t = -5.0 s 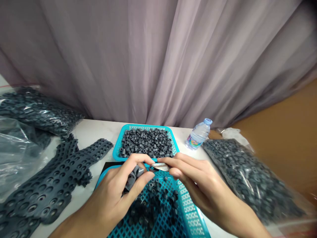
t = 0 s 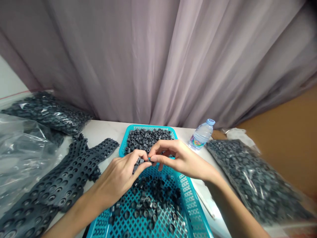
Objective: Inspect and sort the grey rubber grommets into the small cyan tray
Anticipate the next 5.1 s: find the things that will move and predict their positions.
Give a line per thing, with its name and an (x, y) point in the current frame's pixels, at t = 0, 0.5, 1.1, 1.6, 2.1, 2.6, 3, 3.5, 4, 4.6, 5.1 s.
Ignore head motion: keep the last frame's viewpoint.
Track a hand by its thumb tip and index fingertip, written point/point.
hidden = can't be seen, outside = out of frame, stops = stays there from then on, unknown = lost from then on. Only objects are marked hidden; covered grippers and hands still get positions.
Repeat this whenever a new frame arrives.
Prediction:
handful of grey rubber grommets: (137, 165) (136, 164) (137, 165) (137, 165) (137, 165) (138, 166) (137, 164) (136, 163) (132, 158) (133, 162) (136, 166)
left hand: (146, 161)/(145, 161) (145, 161)/(146, 161) (147, 161)/(149, 161) (147, 162)/(150, 160) (146, 161)/(149, 158) (148, 162)/(150, 155) (147, 159)/(150, 154) (150, 160)/(151, 159) (148, 153)/(149, 160) (148, 157)/(146, 164) (148, 162)/(149, 158)
right hand: (151, 158)/(150, 161) (151, 166)/(151, 163) (152, 164)/(153, 164) (152, 162)/(155, 160) (152, 159)/(154, 158) (152, 157)/(153, 153) (156, 157)/(152, 149) (152, 161)/(146, 154) (155, 160)/(154, 156) (153, 164)/(152, 161) (154, 165)/(153, 164)

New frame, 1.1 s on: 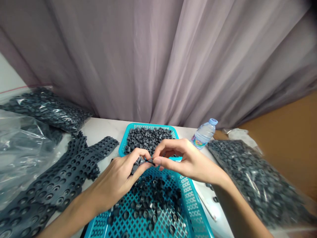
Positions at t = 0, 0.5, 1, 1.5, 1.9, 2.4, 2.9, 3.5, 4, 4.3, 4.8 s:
handful of grey rubber grommets: (137, 165) (137, 165) (137, 165) (139, 166) (137, 163) (137, 163) (133, 158) (133, 162) (136, 166) (136, 166) (135, 163)
grey rubber grommet: (151, 161) (151, 160) (152, 160) (152, 157) (149, 156) (151, 156) (155, 154) (153, 157) (154, 159) stops
left hand: (148, 161)/(150, 161) (148, 162)/(151, 160) (147, 161)/(150, 158) (149, 162)/(151, 154) (148, 159)/(151, 154) (151, 160)/(152, 159) (149, 152)/(150, 159) (149, 157)/(146, 164) (149, 162)/(150, 157) (150, 160)/(149, 159) (152, 157)/(150, 163)
right hand: (153, 165)/(155, 164) (154, 162)/(156, 160) (154, 160)/(156, 158) (153, 157)/(155, 153) (157, 157)/(153, 149) (154, 161)/(147, 153) (157, 161)/(156, 156) (154, 165)/(154, 161) (156, 165)/(154, 164) (155, 165)/(156, 166) (156, 164)/(157, 167)

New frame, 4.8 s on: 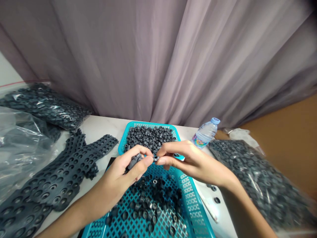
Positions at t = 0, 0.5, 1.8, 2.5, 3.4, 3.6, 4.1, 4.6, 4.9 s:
grey rubber grommet: (156, 159) (156, 160) (154, 158) (150, 154) (150, 153) (150, 153) (150, 152) (150, 154) (151, 155)
left hand: (153, 156)/(151, 162) (156, 162)/(152, 169) (150, 161)/(149, 164) (146, 155)/(143, 151) (144, 154)/(144, 155) (146, 154)/(146, 155) (146, 154)/(147, 147) (146, 156)/(148, 154) (147, 156)/(148, 156)
right hand: (158, 164)/(158, 167) (159, 164)/(159, 168) (158, 160)/(152, 160) (155, 157)/(153, 160) (153, 156)/(154, 159) (154, 155)/(155, 159) (155, 155)/(153, 156) (154, 154)/(155, 156) (155, 156)/(156, 157)

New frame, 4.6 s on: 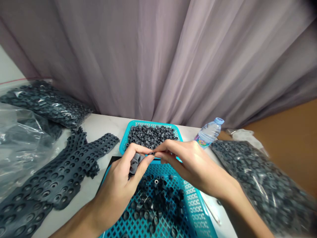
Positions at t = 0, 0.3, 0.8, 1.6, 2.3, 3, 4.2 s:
small metal snips: hidden hidden (197, 157) (206, 157) (174, 167) (172, 171) (171, 172)
handful of grey rubber grommets: (135, 163) (136, 163) (136, 169) (137, 174) (142, 174) (143, 180) (142, 181)
grey rubber grommet: (153, 154) (154, 155) (156, 157) (158, 162) (160, 166) (162, 170) (160, 171)
left hand: (149, 156)/(150, 154) (149, 156)/(151, 155) (151, 161)/(153, 157) (150, 166)/(155, 161) (154, 166)/(155, 167) (156, 172)/(157, 174) (156, 171)/(156, 173)
right hand: (157, 154)/(158, 156) (158, 155)/(159, 157) (197, 152)/(199, 150) (199, 150)/(205, 157) (181, 174)/(168, 162) (181, 180)/(167, 160) (180, 180)/(169, 160)

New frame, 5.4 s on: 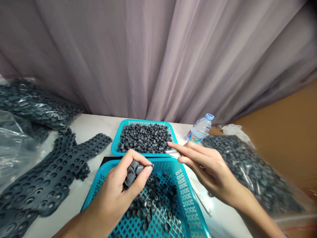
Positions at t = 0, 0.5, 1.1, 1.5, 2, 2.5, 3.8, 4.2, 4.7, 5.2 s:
small metal snips: (173, 153) (169, 163) (164, 172) (164, 173) (164, 173) (164, 174) (164, 174) (164, 175) (164, 174) (175, 153)
handful of grey rubber grommets: (133, 174) (135, 174) (135, 180) (136, 183) (137, 184) (137, 185) (136, 186) (137, 186) (137, 186) (136, 183)
grey rubber grommet: (152, 166) (154, 167) (154, 172) (155, 174) (156, 175) (156, 176) (155, 175) (155, 176) (155, 175) (157, 172)
left hand: (147, 166)/(145, 170) (150, 167)/(149, 171) (150, 171)/(152, 174) (150, 173)/(151, 177) (151, 174)/(151, 178) (151, 175)/(151, 179) (151, 176)/(152, 179) (148, 178)/(149, 177) (149, 176)/(149, 178) (150, 174)/(151, 176)
right hand: (182, 161)/(170, 143) (179, 169)/(165, 153) (175, 178)/(159, 160) (174, 180)/(158, 160) (175, 182)/(159, 161) (175, 182)/(159, 161) (174, 182)/(158, 161) (175, 183)/(158, 162) (175, 182)/(159, 161) (185, 158)/(173, 145)

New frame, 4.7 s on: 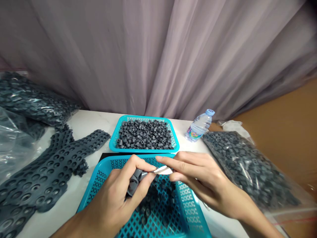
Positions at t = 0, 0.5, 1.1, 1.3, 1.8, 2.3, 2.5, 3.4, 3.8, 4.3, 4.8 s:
small metal snips: (163, 171) (175, 148) (190, 143) (191, 144) (195, 146) (203, 153) (203, 153) (203, 153) (203, 153) hidden hidden
handful of grey rubber grommets: (135, 182) (134, 179) (135, 176) (135, 175) (135, 176) (136, 177) (136, 177) (139, 178) (142, 181) (136, 169) (137, 172)
grey rubber grommet: (154, 171) (156, 168) (155, 168) (155, 167) (155, 167) (157, 169) (157, 168) (156, 167) (157, 170) (153, 160) (152, 168)
left hand: (148, 173)/(148, 174) (148, 170)/(150, 172) (149, 170)/(152, 168) (149, 170)/(151, 167) (149, 170)/(152, 166) (152, 170)/(157, 166) (152, 170)/(157, 164) (149, 172)/(158, 166) (151, 177)/(160, 166) (148, 164)/(153, 163) (149, 170)/(156, 168)
right hand: (175, 178)/(158, 157) (185, 154)/(172, 140) (192, 145)/(195, 144) (193, 149)/(195, 144) (185, 140)/(186, 143) (163, 165)/(161, 171) (162, 165)/(161, 174) (163, 159)/(162, 176) (159, 168)/(162, 175) (186, 136)/(189, 147) (189, 139)/(195, 146)

